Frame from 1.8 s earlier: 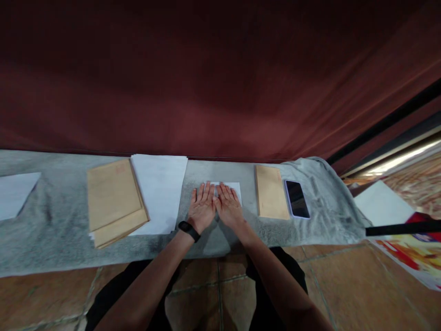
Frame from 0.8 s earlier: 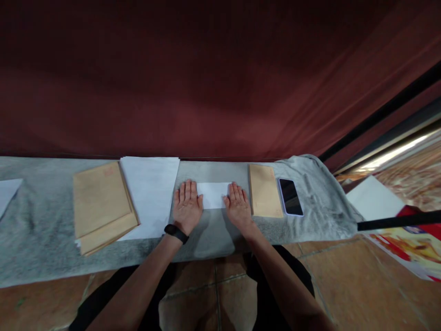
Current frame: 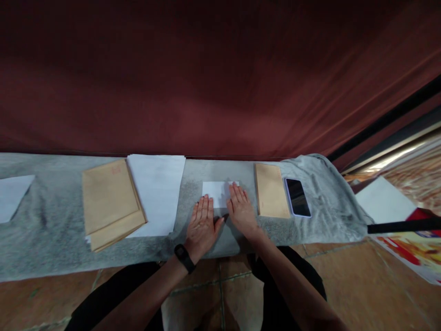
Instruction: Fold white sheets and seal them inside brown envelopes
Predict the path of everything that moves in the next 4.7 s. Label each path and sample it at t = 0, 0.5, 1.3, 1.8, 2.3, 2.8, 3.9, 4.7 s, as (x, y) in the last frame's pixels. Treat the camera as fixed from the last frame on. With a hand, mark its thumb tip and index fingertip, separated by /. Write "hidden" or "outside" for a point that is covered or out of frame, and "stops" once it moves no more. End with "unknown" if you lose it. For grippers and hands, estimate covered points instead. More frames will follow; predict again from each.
left hand: (220, 218)/(212, 200) (214, 217)/(210, 199) (228, 211)/(226, 196) (232, 205)/(226, 189) (220, 197)/(213, 184) (215, 199)/(214, 185) (210, 199)/(203, 185) (218, 211)/(220, 196)
right hand: (228, 203)/(230, 188) (224, 214)/(228, 197) (232, 213)/(234, 196) (232, 212)/(234, 197) (232, 210)/(236, 195) (219, 201)/(220, 189) (230, 194)/(236, 182) (222, 202)/(220, 189)

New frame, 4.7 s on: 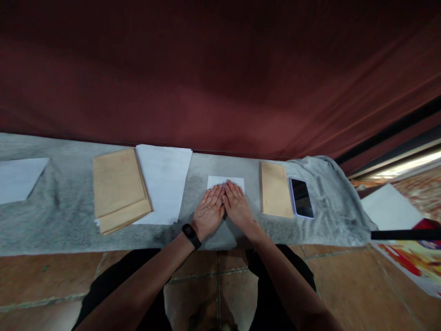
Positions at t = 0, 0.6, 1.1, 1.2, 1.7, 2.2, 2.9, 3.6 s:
brown envelope: (118, 181) (118, 181) (118, 181) (118, 181) (117, 178) (100, 174) (206, 178) (222, 183)
left hand: (222, 205)/(224, 191) (224, 206)/(217, 189) (222, 206)/(213, 188) (219, 203)/(212, 187) (135, 182)/(102, 180) (99, 183)/(84, 183) (207, 190)/(199, 192) (229, 208)/(229, 210)
right hand: (226, 197)/(225, 184) (231, 197)/(236, 183) (238, 196)/(242, 183) (238, 196)/(242, 183) (238, 196)/(242, 184) (238, 196)/(242, 184) (231, 193)/(226, 185) (236, 191)/(234, 187)

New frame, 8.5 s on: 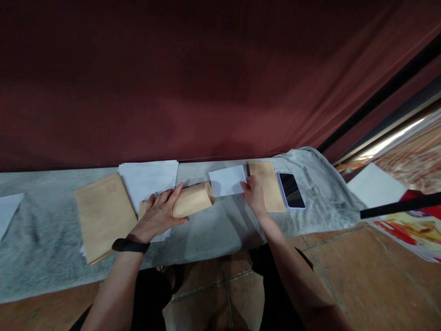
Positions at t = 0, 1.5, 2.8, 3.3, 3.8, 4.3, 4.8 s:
folded white sheet: (228, 181) (225, 189) (227, 191) (228, 191) (227, 192) hidden hidden
brown envelope: (178, 204) (195, 201) (197, 200) (197, 200) (198, 200) (219, 174) (214, 189)
left hand: (184, 217)/(180, 185) (202, 215)/(198, 183) (205, 214)/(201, 183) (204, 214)/(202, 184) (203, 214)/(202, 184) (208, 195)/(200, 187) (212, 213)/(207, 203)
right hand: (241, 182)/(243, 184) (224, 199)/(225, 208) (224, 201)/(227, 194) (223, 202)/(221, 201) (224, 202)/(222, 201) (227, 197)/(225, 193) (235, 201)/(232, 196)

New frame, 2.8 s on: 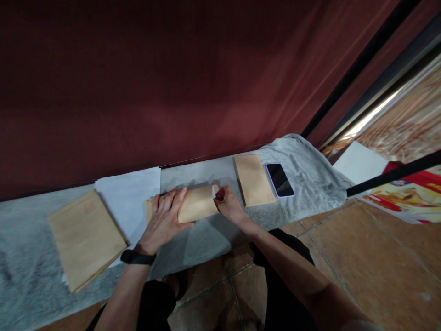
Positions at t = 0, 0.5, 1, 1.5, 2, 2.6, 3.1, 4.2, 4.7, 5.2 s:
brown envelope: (183, 206) (184, 206) (185, 205) (203, 176) (201, 192) (206, 201) stops
left hand: (194, 219)/(185, 188) (194, 218)/(186, 189) (193, 218)/(186, 189) (194, 199)/(185, 191) (200, 216)/(195, 207) (203, 225)/(199, 218) (199, 222)/(192, 215) (198, 226)/(202, 213) (207, 227)/(211, 212) (207, 227)/(210, 211)
right hand: (214, 202)/(215, 194) (213, 203)/(211, 202) (214, 203)/(211, 202) (214, 198)/(213, 194) (222, 200)/(220, 196) (203, 201)/(202, 187) (197, 193)/(195, 181) (202, 211)/(196, 202) (209, 191)/(207, 178) (212, 208)/(209, 193)

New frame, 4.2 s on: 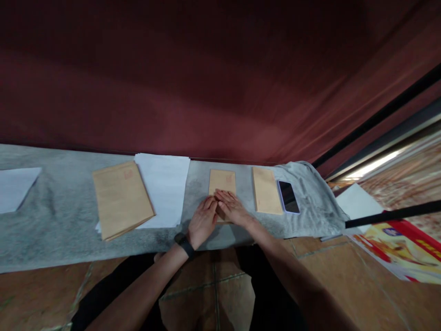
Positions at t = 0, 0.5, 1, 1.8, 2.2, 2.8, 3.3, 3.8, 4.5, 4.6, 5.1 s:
left hand: (214, 215)/(219, 205) (221, 219)/(226, 207) (221, 219)/(225, 206) (228, 195)/(231, 186) (233, 194)/(236, 184) (230, 212)/(237, 201) (232, 225)/(237, 209) (231, 225)/(236, 211) (225, 219)/(231, 210) (224, 218)/(230, 208) (222, 215)/(224, 200)
right hand: (219, 204)/(214, 195) (227, 189)/(227, 178) (227, 204)/(226, 191) (229, 226)/(222, 217) (235, 217)/(227, 218) (239, 217)/(230, 219) (240, 217)/(232, 221) (240, 216)/(232, 220) (235, 218)/(230, 218) (234, 218)/(230, 217) (230, 216)/(232, 203)

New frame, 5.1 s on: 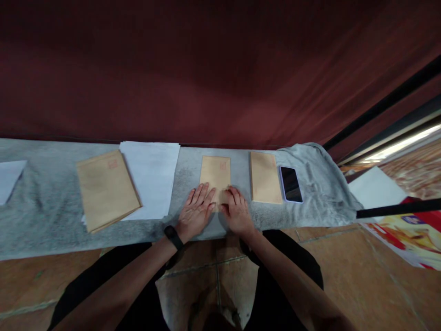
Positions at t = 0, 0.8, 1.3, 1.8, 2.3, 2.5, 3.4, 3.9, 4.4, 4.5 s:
brown envelope: (214, 183) (215, 180) (214, 175) (212, 175) stops
left hand: (213, 206)/(216, 190) (212, 201)/(208, 180) (210, 192)/(209, 178) (207, 193)/(205, 177) (227, 213)/(228, 198) (231, 218)/(228, 198) (231, 224)/(227, 201) stops
right hand: (223, 206)/(225, 192) (224, 200)/(228, 187) (212, 206)/(211, 190) (221, 197)/(221, 183) (224, 186)/(221, 175) (223, 183)/(221, 172) (219, 192)/(217, 179) (213, 189)/(208, 178) (200, 175)/(198, 166) (200, 179)/(197, 170)

